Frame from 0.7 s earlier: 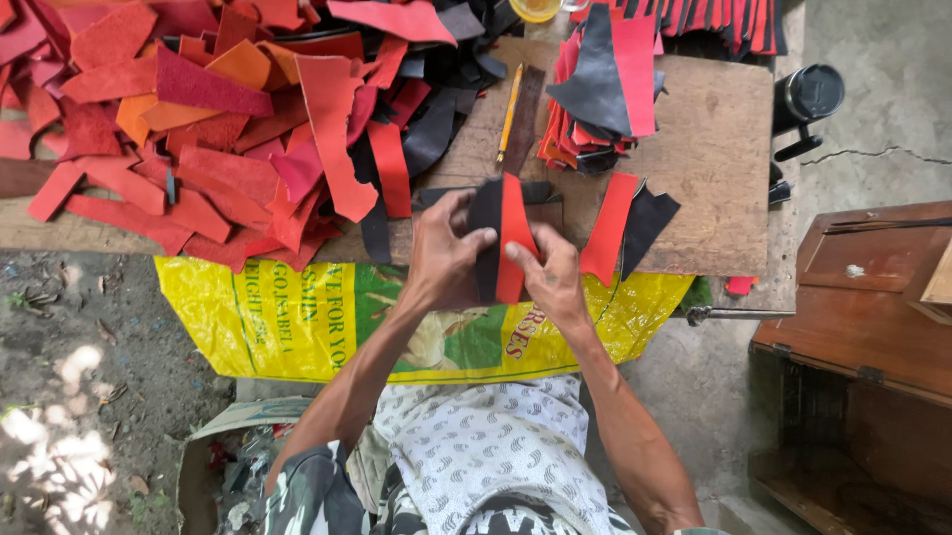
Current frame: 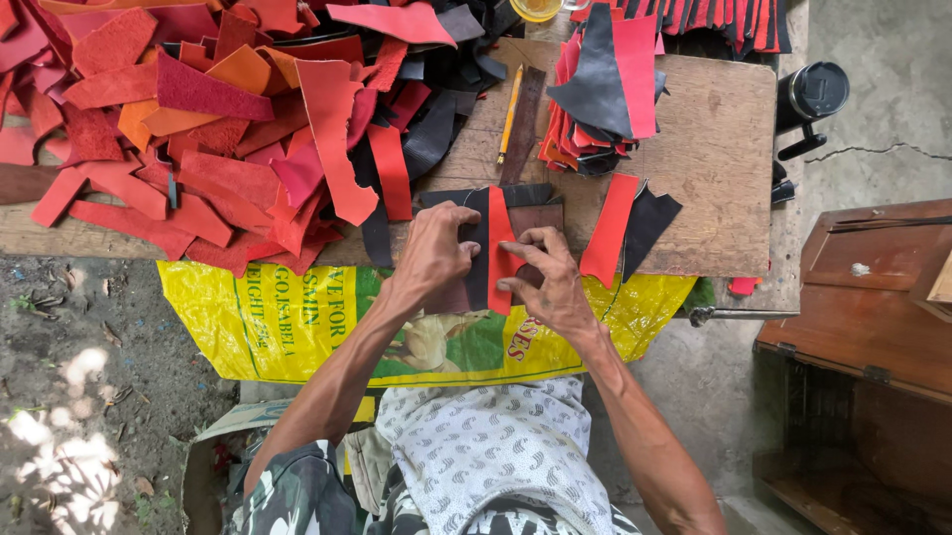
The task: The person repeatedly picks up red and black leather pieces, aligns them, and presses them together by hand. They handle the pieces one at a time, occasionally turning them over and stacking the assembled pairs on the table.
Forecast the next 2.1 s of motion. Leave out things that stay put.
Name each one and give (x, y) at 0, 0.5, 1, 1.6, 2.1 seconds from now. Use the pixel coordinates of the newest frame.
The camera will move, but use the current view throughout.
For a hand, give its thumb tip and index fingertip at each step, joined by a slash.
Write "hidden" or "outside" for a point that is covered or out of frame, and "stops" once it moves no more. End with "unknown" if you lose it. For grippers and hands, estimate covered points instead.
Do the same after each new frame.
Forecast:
red and black leather pair: (488, 250) (488, 248) (481, 257) (600, 97) (603, 92)
left hand: (477, 248)/(476, 213) (472, 232)/(458, 190) (477, 249)/(464, 209) (613, 77)/outside (605, 256)/(595, 222)
right hand: (498, 286)/(504, 243) (494, 305)/(499, 232) (508, 284)/(512, 242) (657, 241)/(685, 221) (643, 242)/(696, 215)

